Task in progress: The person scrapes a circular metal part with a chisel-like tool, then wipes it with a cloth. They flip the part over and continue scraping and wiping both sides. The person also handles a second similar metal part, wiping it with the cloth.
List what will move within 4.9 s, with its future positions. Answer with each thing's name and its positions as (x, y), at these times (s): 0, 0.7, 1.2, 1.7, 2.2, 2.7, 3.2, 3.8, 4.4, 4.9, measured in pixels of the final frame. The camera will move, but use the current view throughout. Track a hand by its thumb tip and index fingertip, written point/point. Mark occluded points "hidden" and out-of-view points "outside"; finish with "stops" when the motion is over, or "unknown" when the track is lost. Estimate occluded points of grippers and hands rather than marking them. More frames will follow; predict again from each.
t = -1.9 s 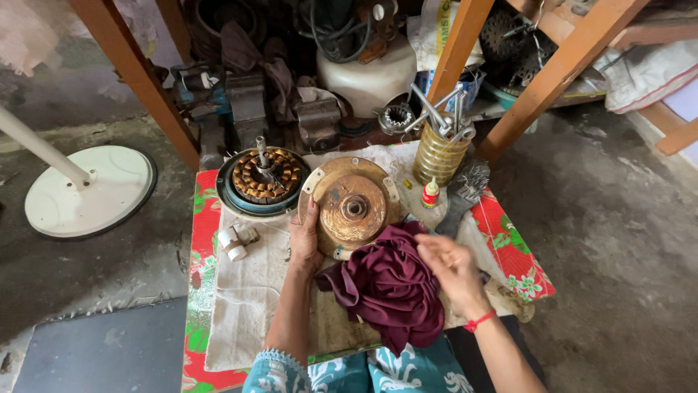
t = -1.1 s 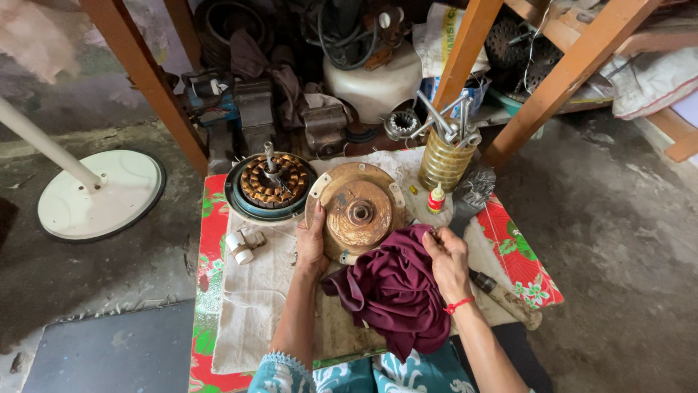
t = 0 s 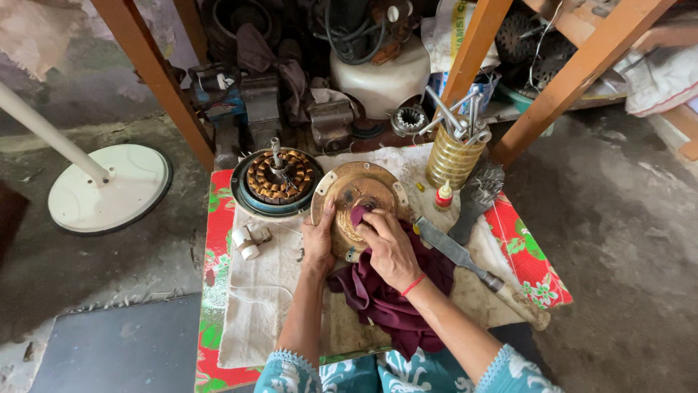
round metal motor cover: (360, 210) (360, 208) (360, 210) (370, 204) (373, 200) stops
left hand: (330, 203)/(336, 197) (330, 202)/(336, 196) (329, 204)/(333, 196) (340, 194)/(347, 207) (378, 176)/(369, 157) (395, 167)/(361, 167) (392, 168)/(359, 169) (392, 167)/(358, 167) stops
right hand: (373, 239)/(360, 225) (387, 211)/(380, 192) (382, 253)/(374, 228) (391, 255)/(403, 267) (390, 252)/(406, 231) (386, 252)/(391, 216) (382, 249)/(386, 210) (389, 239)/(378, 214) (387, 255)/(381, 210) (412, 226)/(383, 208)

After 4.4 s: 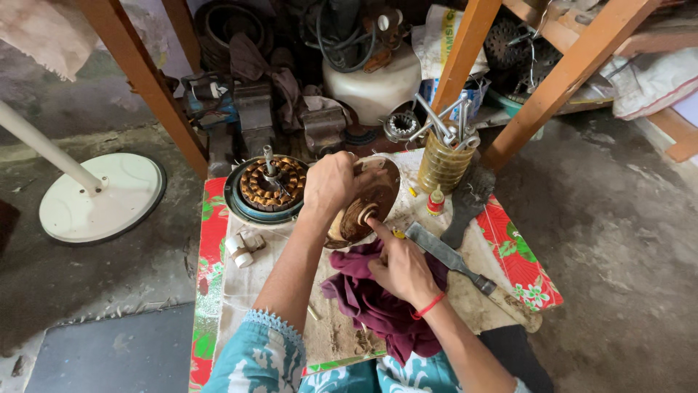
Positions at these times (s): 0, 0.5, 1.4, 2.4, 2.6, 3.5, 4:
right hand: (378, 261)/(372, 216) (403, 232)/(375, 214) (380, 242)/(366, 216) (395, 240)/(371, 213) (398, 237)/(374, 214) (377, 242)/(372, 215) (395, 241)/(374, 214)

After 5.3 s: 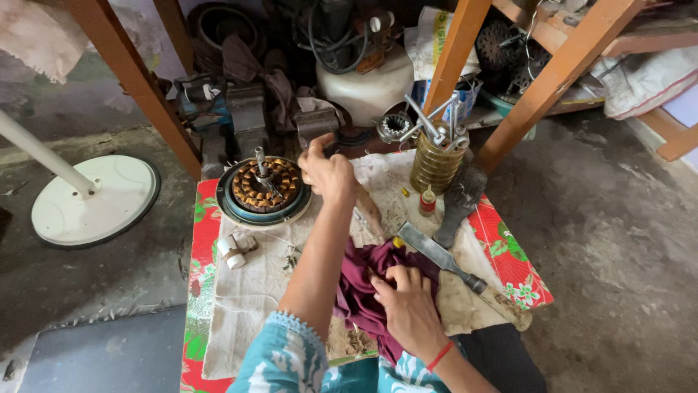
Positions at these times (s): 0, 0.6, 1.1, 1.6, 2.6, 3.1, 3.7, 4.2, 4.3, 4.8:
round metal motor cover: (361, 204) (366, 189) (356, 206) stops
left hand: (335, 159)/(332, 137) (382, 170)/(351, 161) (334, 211)/(325, 202) (335, 234)/(329, 213) (333, 229)/(328, 211) (335, 230)/(332, 218) (341, 234)/(338, 221) stops
right hand: (379, 295)/(375, 278) (378, 281)/(393, 282) (378, 290)/(388, 285) (393, 276)/(395, 273) (346, 220)/(360, 190) (355, 227)/(372, 193) (364, 233)/(364, 203) (359, 235)/(360, 205) (357, 237)/(354, 206) (353, 233)/(353, 198)

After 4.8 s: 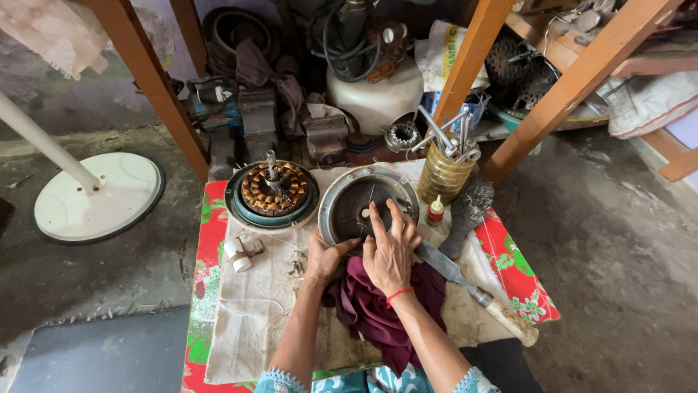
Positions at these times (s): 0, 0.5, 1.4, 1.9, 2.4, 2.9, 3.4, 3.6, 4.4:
right hand: (369, 240)/(372, 205) (376, 241)/(365, 213) (371, 244)/(363, 223) (376, 245)/(373, 219) (368, 246)/(356, 220) (374, 242)/(379, 208) (370, 240)/(378, 214) (360, 233)/(370, 204) (362, 240)/(361, 222)

